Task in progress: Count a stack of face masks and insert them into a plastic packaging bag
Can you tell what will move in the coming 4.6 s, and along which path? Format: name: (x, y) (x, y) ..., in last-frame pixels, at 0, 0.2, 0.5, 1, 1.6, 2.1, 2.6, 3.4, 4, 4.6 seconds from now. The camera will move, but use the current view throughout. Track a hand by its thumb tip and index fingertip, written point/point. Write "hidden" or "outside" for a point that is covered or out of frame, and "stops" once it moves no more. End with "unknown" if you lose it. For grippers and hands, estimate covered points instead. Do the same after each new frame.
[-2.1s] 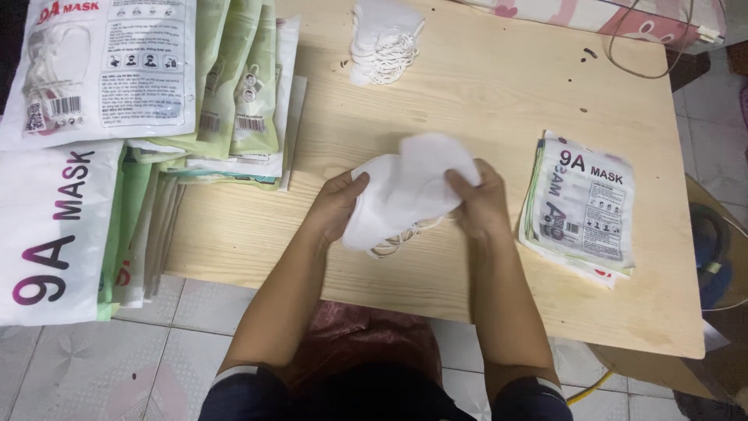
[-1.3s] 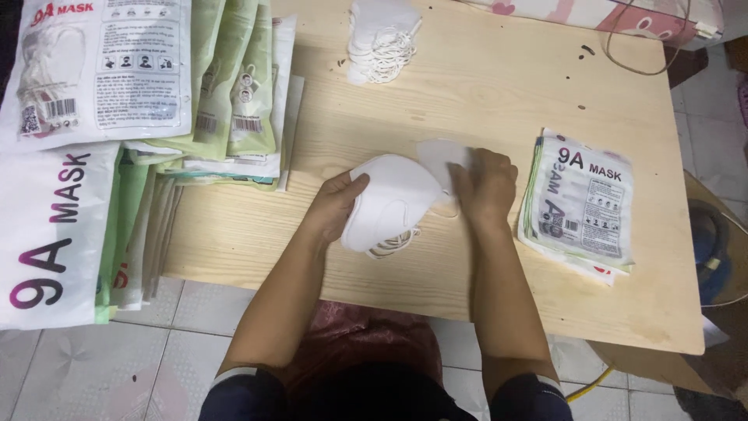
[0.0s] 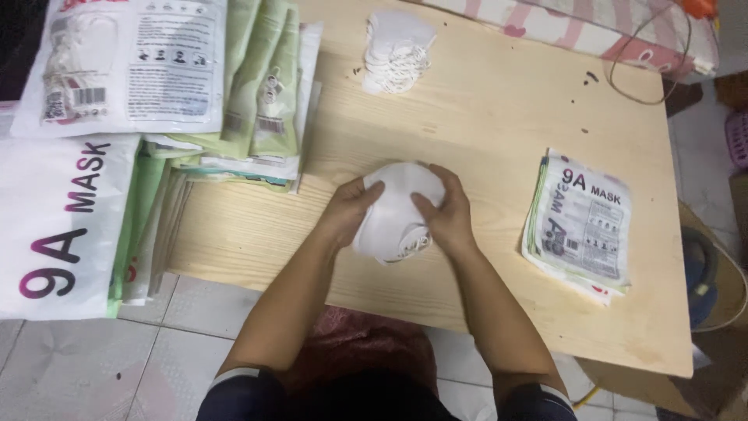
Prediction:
stack of white face masks: (397, 213) (398, 207) (394, 206) (395, 206) (393, 202) (391, 203) (382, 217) (376, 197) (377, 176) (381, 194)
loose pile of white face masks: (397, 51) (397, 51) (390, 41) (406, 65) (472, 173) stops
single white face mask: hidden hidden hidden hidden hidden (475, 167) (429, 197) hidden hidden hidden
left hand: (382, 183)/(390, 180) (382, 181)/(389, 180) (382, 180)/(388, 181) (384, 178)/(389, 180) (370, 171)/(379, 168) (373, 174)/(378, 169) (377, 181)/(381, 175) (356, 172)/(357, 161) (344, 172)/(361, 175) (360, 171)/(373, 171)
right hand: (415, 194)/(436, 164) (430, 148)/(448, 121) (368, 87)/(382, 40) (402, 106)/(397, 83) (489, 190)/(491, 177) (480, 162)/(505, 127) (468, 169)/(471, 166) (424, 189)/(416, 161) (392, 206)/(402, 182) (396, 203)/(395, 184)

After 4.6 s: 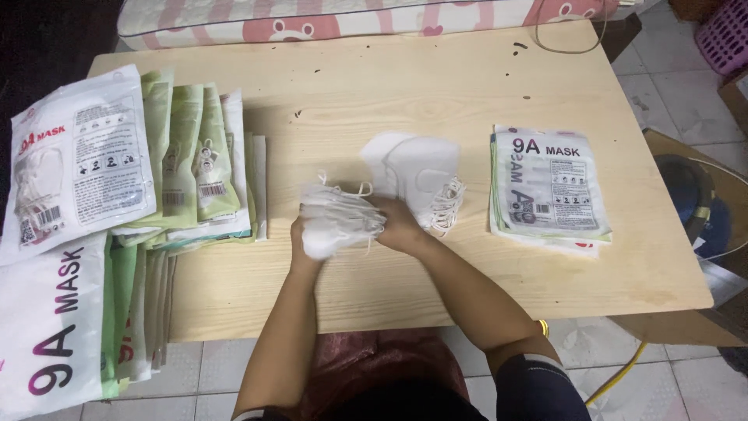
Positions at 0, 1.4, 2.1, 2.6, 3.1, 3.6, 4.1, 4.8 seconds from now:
stack of white face masks: (339, 219) (347, 189) (326, 234) (324, 235) (323, 236) (326, 236) stops
left hand: (312, 204)/(327, 200) (308, 200)/(301, 183) (299, 195)/(325, 198) (297, 195)/(326, 200) (293, 196)/(330, 196) (297, 198)/(334, 197) (297, 196)/(336, 196) (305, 195)/(334, 196)
right hand: (354, 223)/(350, 206) (363, 212)/(375, 191) (353, 232)/(348, 217) (347, 236)/(343, 224) (348, 234)/(341, 214) (348, 239)/(339, 224) stops

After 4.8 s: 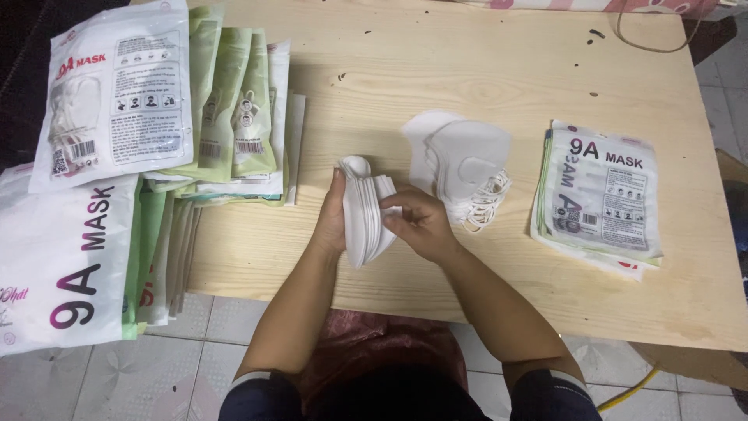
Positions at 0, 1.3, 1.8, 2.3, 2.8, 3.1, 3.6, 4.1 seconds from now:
right hand: (384, 216)/(380, 203) (384, 214)/(378, 196) (380, 225)/(376, 206) (384, 217)/(378, 186) (379, 227)/(378, 196) (388, 211)/(382, 185) (391, 209)/(386, 185) (388, 212)/(383, 195)

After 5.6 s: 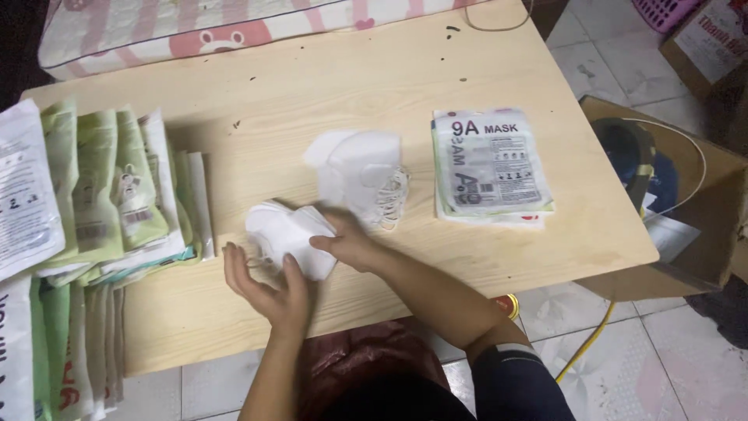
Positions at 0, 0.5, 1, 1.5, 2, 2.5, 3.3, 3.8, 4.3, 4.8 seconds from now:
stack of white face masks: (290, 237) (291, 236) (291, 246) (309, 228) (381, 211) (428, 243) (441, 245) (384, 301) (373, 308) (367, 300)
white 9A MASK packaging bag: (491, 160) (493, 159) (496, 144) (297, 204) (292, 268) (277, 299) (288, 302) (275, 292) (274, 297) (291, 301)
left hand: (290, 252)/(243, 245) (445, 206)/(456, 201) (445, 181)/(452, 166) (178, 284)/(175, 281) (213, 293)/(213, 296) (355, 325)/(323, 268) (352, 308)/(325, 273) (340, 308)/(328, 282) (317, 298)/(313, 293) (336, 307)/(333, 294)
right hand: (307, 237)/(303, 218) (306, 236)/(305, 222) (307, 244)/(304, 225) (337, 223)/(339, 200) (392, 222)/(397, 201) (442, 259)/(447, 242) (456, 265)/(463, 244) (406, 307)/(406, 283) (395, 305)/(381, 280) (378, 301)/(376, 273)

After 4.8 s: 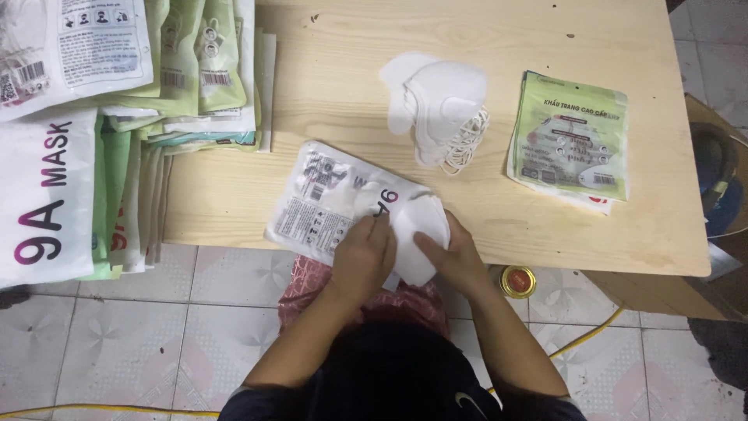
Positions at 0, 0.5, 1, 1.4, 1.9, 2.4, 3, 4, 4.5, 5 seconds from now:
stack of white face masks: (411, 234) (401, 229) (374, 211) (371, 210) (368, 207) (364, 208) hidden hidden hidden hidden
white 9A MASK packaging bag: (345, 210) (351, 213) (360, 214) (362, 215) (359, 214) (356, 215) (400, 233) (63, 219) (54, 236) (54, 220)
left hand: (388, 229)/(388, 216) (396, 224)/(393, 213) (408, 230)/(404, 219) (416, 235)/(410, 229) (397, 287)/(400, 245) (389, 261)/(398, 248) (310, 249)/(324, 249) (244, 294)/(242, 276) (277, 308)/(280, 291) (296, 310)/(298, 296)
right hand: (424, 237)/(425, 211) (415, 247)/(426, 226) (416, 237)/(410, 237) (412, 228)/(401, 227) (424, 215)/(414, 203) (410, 215)/(403, 205) (412, 258)/(411, 215) (82, 220)/(109, 226) (53, 237)/(67, 216) (45, 218)/(58, 201)

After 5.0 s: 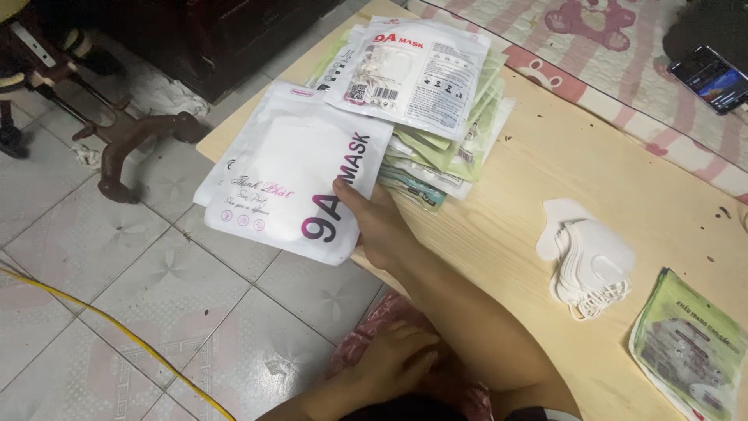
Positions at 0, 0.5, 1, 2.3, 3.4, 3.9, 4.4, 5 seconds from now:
white 9A MASK packaging bag: (302, 178) (300, 176) (390, 272) (380, 238) stops
single white face mask: hidden hidden hidden hidden (604, 242) (578, 276) (549, 267) (540, 265)
single white face mask: hidden hidden hidden hidden hidden hidden (599, 251) (579, 270)
left hand: (434, 353)/(440, 341) (239, 279)/(202, 243) (233, 224)/(202, 197) (488, 337)/(486, 305) (556, 231)/(555, 221) (553, 220)/(557, 219) (545, 232)/(559, 232) (546, 230)/(553, 229)
right hand: (337, 182)/(336, 173) (345, 179)/(344, 182) (441, 287)/(425, 270) (507, 271)/(507, 271) (633, 251)/(643, 248) (618, 255)/(637, 249) (629, 258)/(638, 258) (611, 256)/(616, 256)

